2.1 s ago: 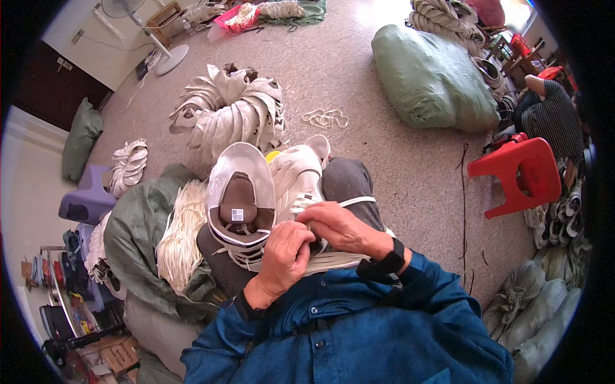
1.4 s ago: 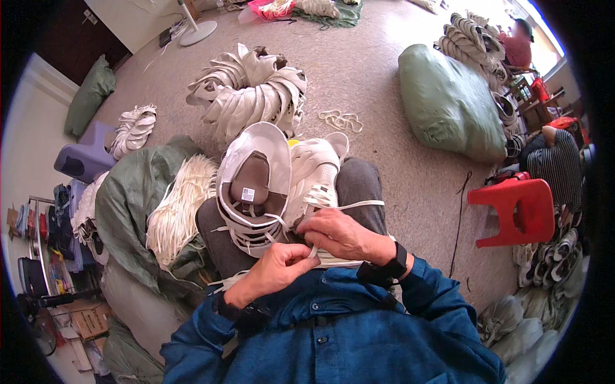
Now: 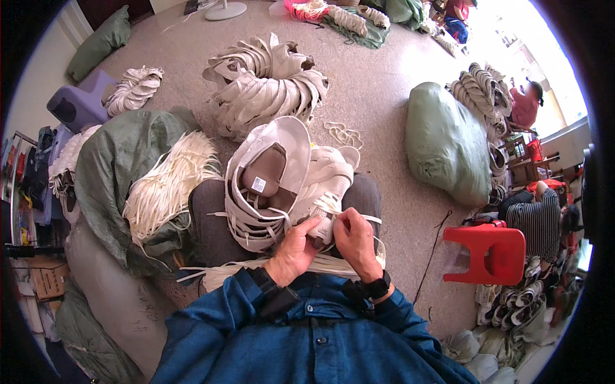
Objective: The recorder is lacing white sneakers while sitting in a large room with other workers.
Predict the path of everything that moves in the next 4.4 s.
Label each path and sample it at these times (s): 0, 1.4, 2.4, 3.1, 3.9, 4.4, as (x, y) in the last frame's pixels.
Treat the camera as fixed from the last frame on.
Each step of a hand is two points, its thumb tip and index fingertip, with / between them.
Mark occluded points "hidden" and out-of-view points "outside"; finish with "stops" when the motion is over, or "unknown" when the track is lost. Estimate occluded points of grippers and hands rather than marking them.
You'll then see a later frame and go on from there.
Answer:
flat white shoelace: (330, 209) (296, 176) (322, 214) (324, 214) (329, 220) (325, 206)
left hand: (318, 217)/(324, 212) (327, 227)/(333, 221) (321, 220)/(324, 218) (323, 220)/(326, 216) (321, 217)/(325, 214) (320, 223)/(323, 215)
right hand: (338, 217)/(342, 218) outside/(325, 13) (337, 229)/(334, 235) (342, 227)/(342, 230) (371, 243)/(369, 245) (388, 188)/(384, 196)

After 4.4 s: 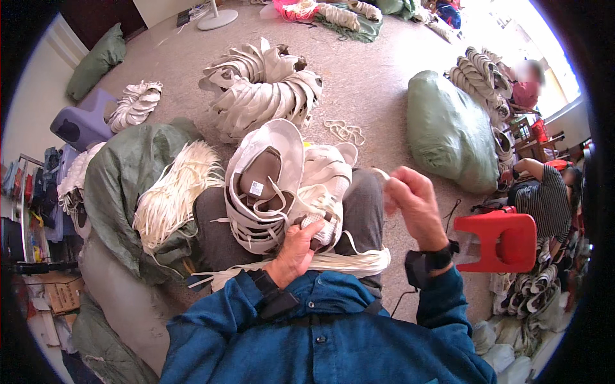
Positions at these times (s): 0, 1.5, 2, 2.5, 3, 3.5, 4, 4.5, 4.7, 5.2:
flat white shoelace: (322, 204) (311, 200) (313, 202) (322, 216) (322, 220) (327, 211) (322, 212) (319, 203) (316, 203) (329, 202)
left hand: (321, 222)/(324, 213) (319, 219)/(326, 215) (321, 217)/(326, 215) (320, 216)/(325, 213) (299, 225)/(298, 223) (319, 213)/(320, 208) (309, 214)/(307, 205) (302, 208)/(295, 206) (276, 192)/(272, 191) (272, 190)/(275, 186)
right hand: (384, 182)/(381, 190) (335, 215)/(338, 213) (336, 229)/(340, 226) (372, 237)/(378, 240) (377, 228)/(379, 225) (332, 234)/(343, 235) (325, 232)/(338, 232) (336, 219)/(349, 224) (347, 221)/(357, 229) (411, 213)/(398, 227)

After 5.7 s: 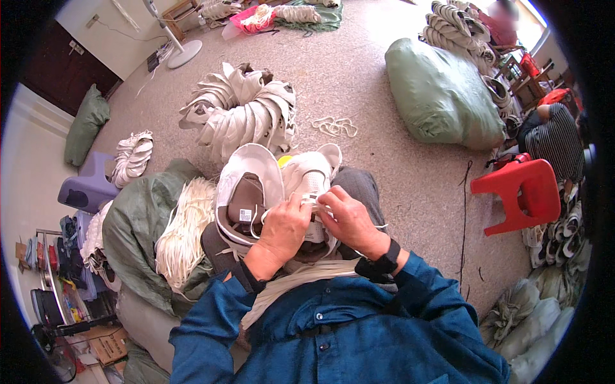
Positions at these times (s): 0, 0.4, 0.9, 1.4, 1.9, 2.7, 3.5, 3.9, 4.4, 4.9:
flat white shoelace: (309, 202) (310, 210) (309, 213) (315, 216) (322, 217) (314, 213) (313, 213) (308, 216) (306, 220) (303, 221)
left hand: (304, 216)/(304, 210) (300, 215)/(297, 208) (287, 226)/(278, 230) (280, 236)/(281, 229) (330, 237)/(326, 222) (325, 228)/(326, 220) (319, 232)/(320, 229) (293, 247)/(291, 245) (269, 232)/(273, 240) (257, 278)/(249, 272)
right hand: (321, 212)/(322, 200) (325, 226)/(328, 215) (326, 226)/(329, 213) (426, 198)/(420, 204) (487, 196)/(478, 211) (344, 222)/(342, 220) (332, 240)/(335, 221) (334, 217)/(337, 211) (331, 233)/(337, 224) (331, 232)/(341, 226)

